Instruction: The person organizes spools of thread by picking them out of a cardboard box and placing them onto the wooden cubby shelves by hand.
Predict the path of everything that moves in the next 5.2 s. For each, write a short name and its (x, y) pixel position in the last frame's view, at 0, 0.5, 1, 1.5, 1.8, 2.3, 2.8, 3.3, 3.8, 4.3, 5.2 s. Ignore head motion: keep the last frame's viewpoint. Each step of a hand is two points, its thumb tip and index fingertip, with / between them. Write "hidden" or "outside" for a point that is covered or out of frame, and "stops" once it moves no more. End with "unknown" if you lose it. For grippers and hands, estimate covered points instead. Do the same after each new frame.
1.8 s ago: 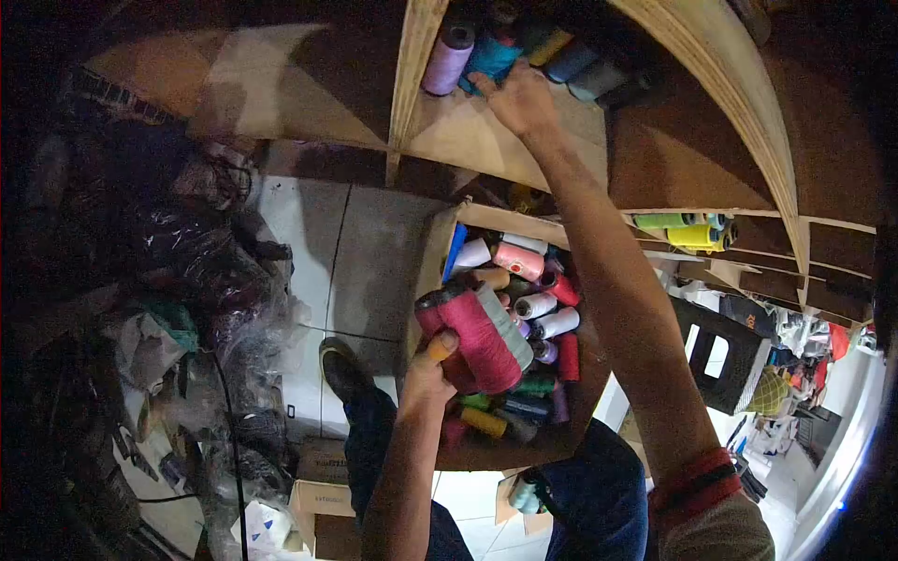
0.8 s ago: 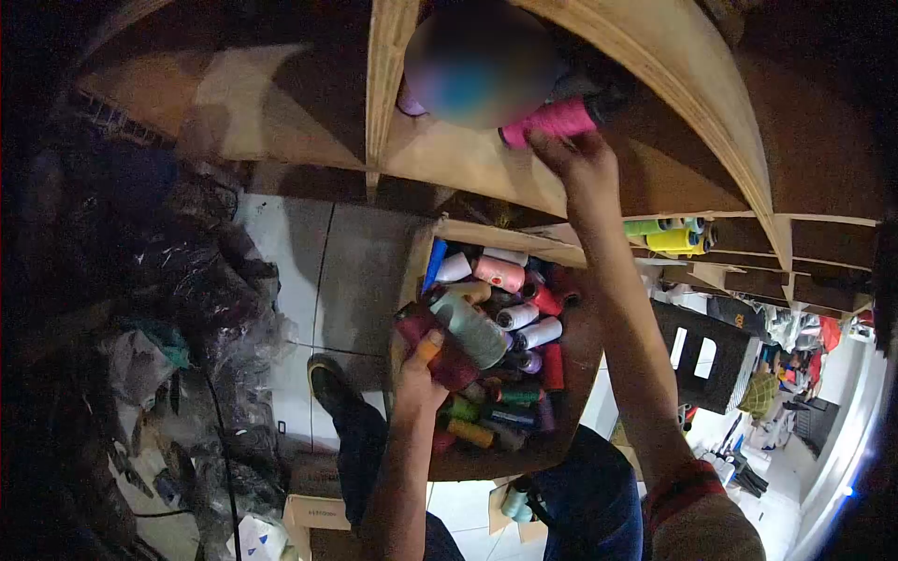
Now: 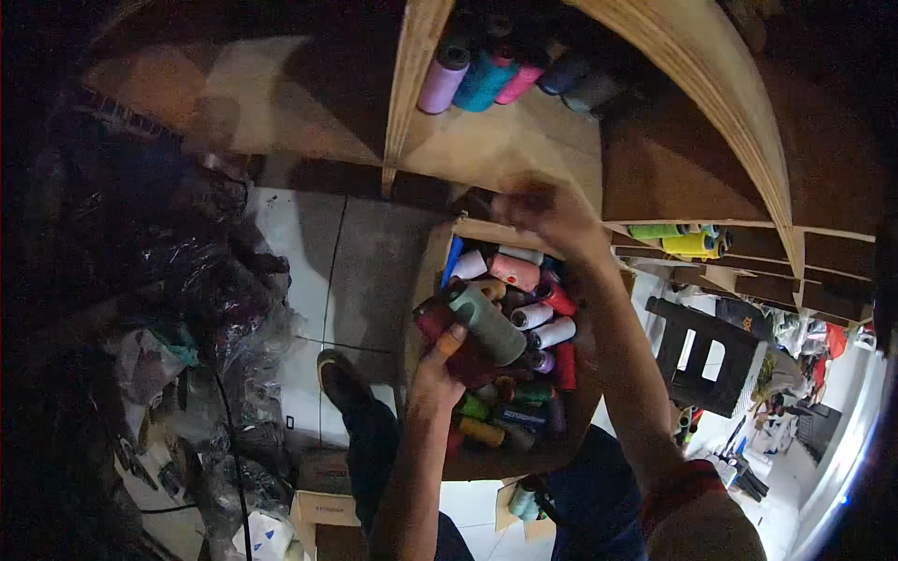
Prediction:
pale grey-green thread spool: (487, 324) (581, 129) (545, 83) (545, 83) (545, 83) hidden hidden hidden hidden hidden hidden
maroon thread spool: (452, 342) (462, 340) (462, 338) (489, 309) (581, 124) (570, 109) hidden hidden hidden hidden hidden
white spool with black label: (532, 316) (532, 316) (532, 316) (532, 316) (532, 316) (532, 316) (530, 317) (518, 330) (498, 329) (495, 309) (488, 322)
white spool with black label: (553, 332) (553, 332) (553, 332) (553, 332) (553, 332) (553, 332) hidden hidden hidden (499, 351) (470, 343)
purple spool with round label: (540, 360) (540, 360) (540, 360) (540, 360) (540, 360) (540, 360) (540, 360) (540, 360) (540, 360) (540, 360) (558, 341)
left hand: (457, 332)/(455, 302) (473, 329)/(470, 290) (473, 327)/(468, 293) (484, 317)/(481, 281) (492, 319)/(479, 279) (486, 318)/(484, 304) (470, 328)/(477, 319) (542, 363)/(533, 336) (521, 349)/(501, 326) (466, 327)/(478, 315) (445, 325)/(471, 298)
right hand: (505, 215)/(504, 200) (568, 144)/(575, 132) (544, 110)/(547, 106) (513, 337)/(504, 308) (567, 126)/(582, 116) (558, 119)/(575, 117) (527, 325)/(522, 303) (556, 331)/(540, 307) (537, 326)/(537, 304) (489, 351)/(508, 315) (528, 361)/(522, 336)

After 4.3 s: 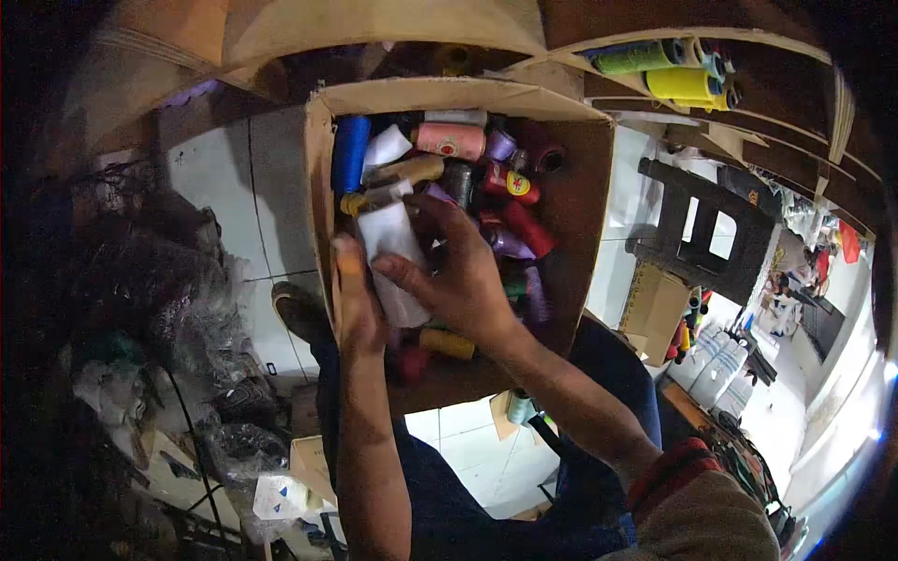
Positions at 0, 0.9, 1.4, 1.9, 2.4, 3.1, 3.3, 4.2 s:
white spool with black label: (390, 199) (365, 225) (385, 250) hidden hidden hidden hidden hidden
white spool with black label: (396, 264) (328, 268) (347, 292) outside hidden hidden hidden hidden
purple spool with round label: (511, 243) (517, 223) (522, 204) hidden hidden hidden hidden hidden
purple spool with round label: (449, 218) (449, 218) (449, 218) (595, 408) hidden hidden hidden outside
left hand: (339, 239)/(375, 212) (282, 254)/(347, 194) (316, 270)/(348, 229) outside/(577, 531) unknown
right hand: (381, 265)/(409, 204) (489, 249)/(477, 219) (507, 238)/(522, 171) unknown

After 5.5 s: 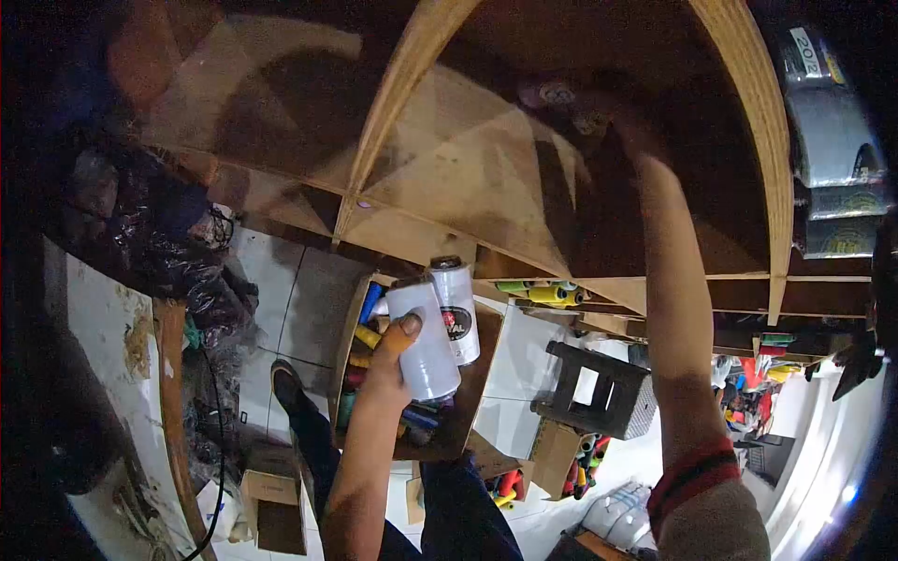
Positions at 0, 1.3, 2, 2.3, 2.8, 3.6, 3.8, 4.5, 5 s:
white spool with black label: (455, 311) (461, 301) (533, 59) (522, 59) (524, 62) stops
white spool with black label: (422, 339) (420, 333) (414, 342) (410, 328) (435, 286) hidden hidden hidden hidden
left hand: (415, 321)/(438, 297) (424, 319)/(434, 293) (436, 328)/(431, 314) (394, 306)/(421, 290) (465, 304)/(428, 247) (489, 333)/(432, 249) (463, 345)/(411, 270) (385, 391)/(377, 376) (394, 396)/(387, 387)
right hand: (579, 101)/(580, 99) (457, 289)/(454, 250) (537, 75)/(546, 66) (512, 132)/(510, 114) (477, 102)/(473, 95) (531, 96)/(544, 91) (533, 110)/(544, 104) (430, 393)/(427, 376) (415, 415)/(422, 387)

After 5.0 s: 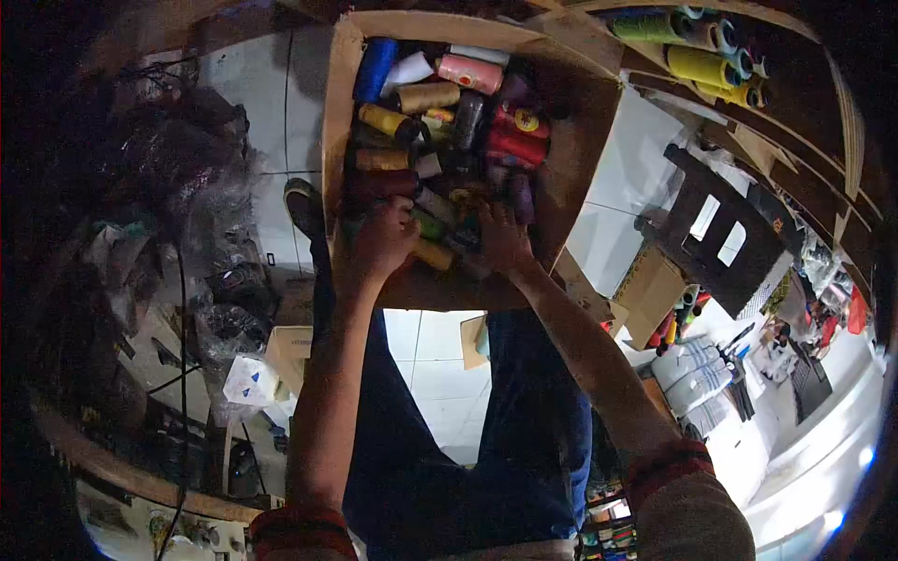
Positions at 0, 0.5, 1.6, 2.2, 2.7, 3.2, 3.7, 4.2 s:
blue plastic-wrapped spool: hidden hidden (383, 291) (353, 292) (381, 308) (359, 272) (322, 291) (328, 258)
dark green thread spool: (472, 228) (472, 231) (412, 281) (390, 278) hidden hidden hidden hidden
large grey thread spool: (471, 256) (471, 256) (471, 256) (480, 258) (427, 286) (424, 255) (367, 291) (361, 261)
cream thread spool: hidden hidden (470, 214) (506, 241) (514, 297) (758, 106) outside outside
left hand: (421, 220)/(411, 204) (453, 227)/(437, 219) (368, 281)/(399, 235) (334, 283)/(383, 233) (388, 306)/(399, 225) (373, 296)/(401, 206) (314, 284)/(369, 197) (316, 251)/(393, 180)
right hand: (466, 242)/(479, 195) (476, 243)/(485, 210) (463, 220)/(477, 196) (481, 280)/(491, 248) (454, 403)/(487, 297) unknown

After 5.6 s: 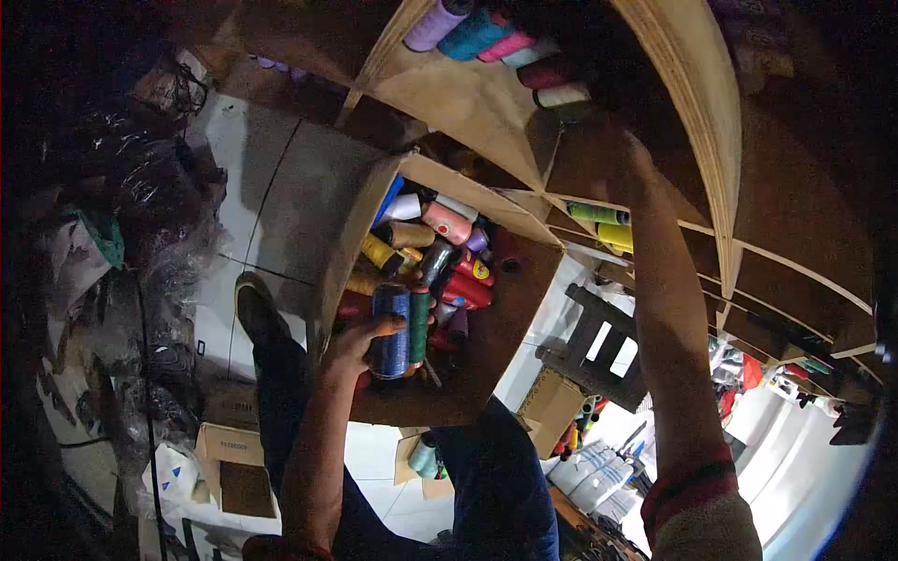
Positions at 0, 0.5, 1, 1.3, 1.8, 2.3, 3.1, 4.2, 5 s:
blue plastic-wrapped spool: (391, 331) (388, 319) (385, 313) (390, 320) (401, 327) (443, 343) (497, 409) (566, 437) hidden
dark green thread spool: (417, 327) (420, 315) (496, 137) (514, 65) (521, 66) (521, 66) hidden hidden hidden
wrapped burgundy spool with yellow label: hidden hidden hidden hidden hidden hidden hidden (564, 410) (581, 386)
wrapped burgundy spool with yellow label: hidden hidden hidden hidden hidden hidden hidden (458, 397) (460, 374)
left hand: (400, 328)/(417, 288) (399, 316)/(415, 279) (397, 304)/(399, 271) (406, 312)/(407, 274) (393, 307)/(406, 287) (418, 316)/(421, 282) (439, 330)/(438, 315) (456, 384)/(436, 342) (444, 291)/(433, 306)
right hand: (602, 130)/(603, 126) (498, 222)/(497, 195) (496, 149)/(519, 130) (516, 72)/(539, 61) (505, 108)/(529, 97) (454, 319)/(449, 306) (486, 387)/(487, 372) (543, 423)/(526, 381) unknown

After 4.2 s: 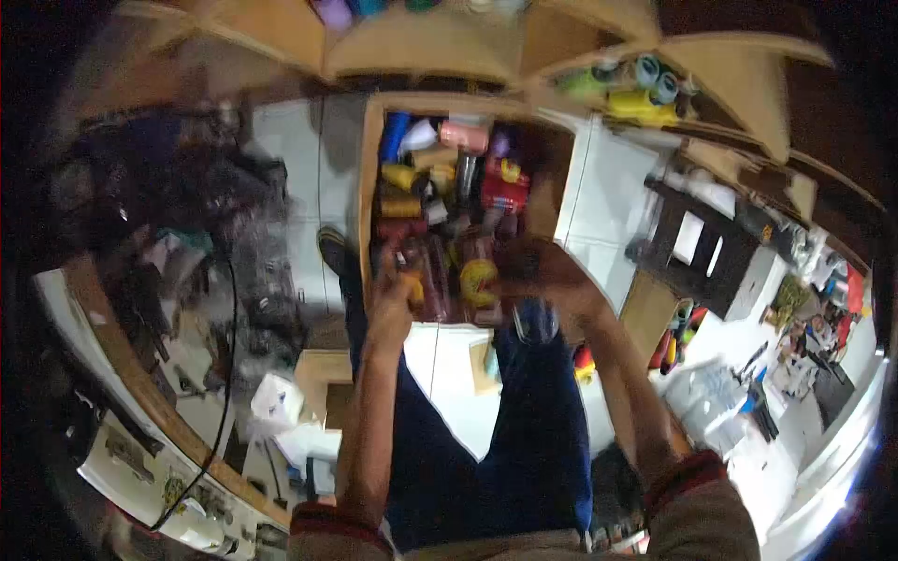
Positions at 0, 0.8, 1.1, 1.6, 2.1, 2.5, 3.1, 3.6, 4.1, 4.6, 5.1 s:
wrapped burgundy spool with yellow label: (478, 275) (341, 226) (304, 225) (300, 205) (331, 194) (315, 210) (150, 182) hidden hidden hidden hidden
wrapped burgundy spool with yellow label: (425, 276) (338, 240) (306, 241) (299, 226) (319, 221) (309, 233) (239, 157) (240, 198) (248, 195) (191, 75) hidden
left hand: (411, 263)/(404, 233) (307, 190)/(316, 201) (275, 215)/(273, 249) (268, 213)/(281, 237) (270, 192)/(295, 193) (259, 199)/(296, 179) (196, 168)/(241, 111) (200, 208)/(217, 154) (235, 203)/(213, 154) (166, 91)/(188, 69) (279, 117)/(236, 91)

